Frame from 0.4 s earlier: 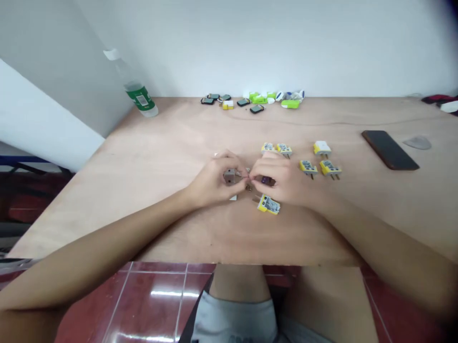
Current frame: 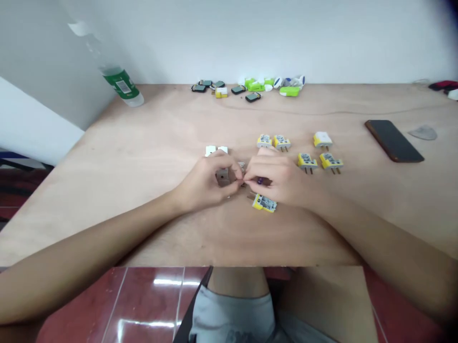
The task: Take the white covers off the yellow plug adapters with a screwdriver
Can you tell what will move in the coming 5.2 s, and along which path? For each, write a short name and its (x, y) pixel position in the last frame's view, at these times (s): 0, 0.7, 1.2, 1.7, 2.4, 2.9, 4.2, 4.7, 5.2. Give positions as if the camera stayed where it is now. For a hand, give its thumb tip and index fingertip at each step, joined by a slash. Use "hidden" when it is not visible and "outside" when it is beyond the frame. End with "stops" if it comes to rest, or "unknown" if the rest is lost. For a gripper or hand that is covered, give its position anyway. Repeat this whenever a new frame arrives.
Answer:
yellow plug adapter: (266, 203) (266, 203) (266, 203) (266, 203) (266, 203) (266, 203) (271, 224) (203, 221) (306, 139)
small screwdriver: (263, 181) (270, 175) (271, 175) (275, 177) (285, 143) (291, 138) hidden hidden (350, 214)
left hand: (242, 180)/(241, 183) (240, 180)/(244, 183) (238, 175)/(241, 181) (236, 165)/(246, 164) (234, 167)/(241, 165) (244, 204)/(255, 202) (262, 236)/(269, 227) (205, 236)/(210, 231) (308, 145)/(306, 144)
right hand: (248, 178)/(251, 188) (262, 171)/(247, 179) (262, 170)/(249, 179) (254, 187)/(255, 192) (254, 170)/(254, 173) (250, 172)/(252, 166) (317, 216)/(305, 214) (301, 219)/(291, 218) (302, 215)/(293, 216)

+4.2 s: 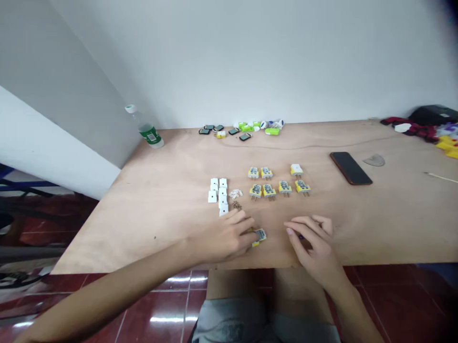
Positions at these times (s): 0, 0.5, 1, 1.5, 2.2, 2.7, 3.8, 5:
yellow plug adapter: (259, 236) (212, 236) (284, 171) (282, 166) stops
yellow plug adapter: (296, 171) (296, 171) (296, 171) (296, 171) (302, 171) (259, 243) (261, 222) (260, 223)
white adapter cover: (296, 168) (296, 168) (296, 168) (296, 168) (302, 168) (259, 237) (262, 219) (262, 221)
small screwdriver: hidden hidden (316, 227) (320, 226) (320, 228) (304, 249) (272, 190) (271, 193)
left hand: (253, 245)/(258, 239) (213, 246)/(216, 242) (285, 176)/(283, 175) (285, 168)/(280, 170) (296, 177)/(309, 170) (254, 247)/(269, 249) (260, 232)/(258, 233) (261, 232)/(253, 236)
right hand: (292, 229)/(284, 228) (282, 232)/(275, 232) (283, 229)/(277, 230) (282, 229)/(278, 233) (283, 231)/(280, 235) (290, 235)/(284, 234) (281, 150)/(292, 181) (262, 172)/(282, 198)

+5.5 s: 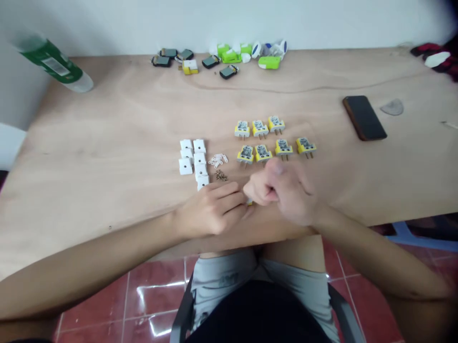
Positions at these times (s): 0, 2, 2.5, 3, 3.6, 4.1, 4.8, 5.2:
small screwdriver: hidden hidden hidden (257, 195) (258, 192) (257, 192) (258, 189) (269, 192)
left hand: (249, 210)/(246, 214) (255, 211)/(243, 209) (253, 210)/(246, 209) (252, 208)/(245, 201) stops

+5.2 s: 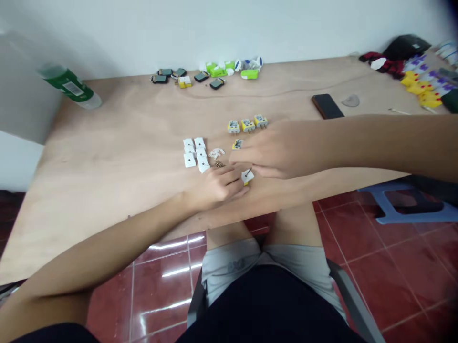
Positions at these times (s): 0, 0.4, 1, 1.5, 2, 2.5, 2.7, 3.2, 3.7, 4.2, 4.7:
small screwdriver: (259, 169) (269, 169) (285, 169) (263, 179) (268, 170) (265, 167) (263, 167) (261, 167) (260, 170) (269, 168) (265, 169)

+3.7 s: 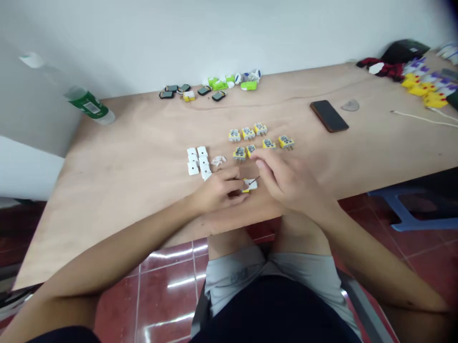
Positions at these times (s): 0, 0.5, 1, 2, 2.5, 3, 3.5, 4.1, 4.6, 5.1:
yellow plug adapter: (249, 187) (249, 187) (248, 187) (249, 187) (248, 188) (251, 190) (260, 205) (261, 202) (263, 201) (275, 142)
white adapter cover: (251, 184) (252, 184) (250, 185) (251, 184) (250, 186) (257, 169) (193, 172) (187, 177) stops
small screwdriver: (259, 176) (268, 175) (264, 175) (279, 165) (265, 187) (276, 173) (210, 140) (234, 155) (305, 162) (317, 154)
left hand: (249, 195)/(247, 192) (249, 195)/(247, 192) (248, 195)/(247, 193) (249, 196)/(251, 190) (248, 194)/(249, 184) (250, 199)/(253, 188) (259, 211)/(257, 207) (259, 212)/(258, 204) (262, 209)/(264, 209) (287, 144)/(285, 146)
right hand: (262, 165)/(251, 163) (264, 172)/(252, 167) (261, 172)/(255, 176) (275, 170)/(273, 177) (251, 190)/(251, 187) (257, 175)/(256, 170) (198, 173)/(200, 174) (219, 156)/(219, 162) (292, 158)/(286, 159) (288, 162)/(284, 166)

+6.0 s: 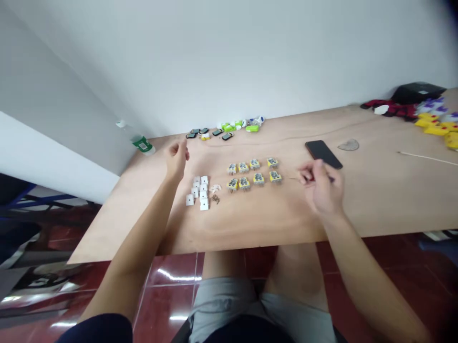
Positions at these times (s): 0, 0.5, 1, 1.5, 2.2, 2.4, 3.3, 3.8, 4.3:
small screwdriver: (311, 179) (298, 145) (302, 142) (303, 139) (298, 140) (300, 139) (299, 140) stops
left hand: (186, 139)/(184, 152) (170, 149)/(167, 163) (170, 146)/(171, 160) (172, 144)/(172, 161) (174, 144)/(174, 160) (176, 145)/(174, 160) (182, 146)/(178, 160) (183, 149)/(178, 161) (185, 149)/(179, 161)
right hand: (316, 161)/(298, 169) (304, 133)/(300, 137) (312, 136)/(304, 139) (313, 134)/(305, 137) (309, 133)/(301, 137) (310, 134)/(303, 137) (311, 133)/(302, 138) (307, 133)/(299, 138) (308, 133)/(302, 144)

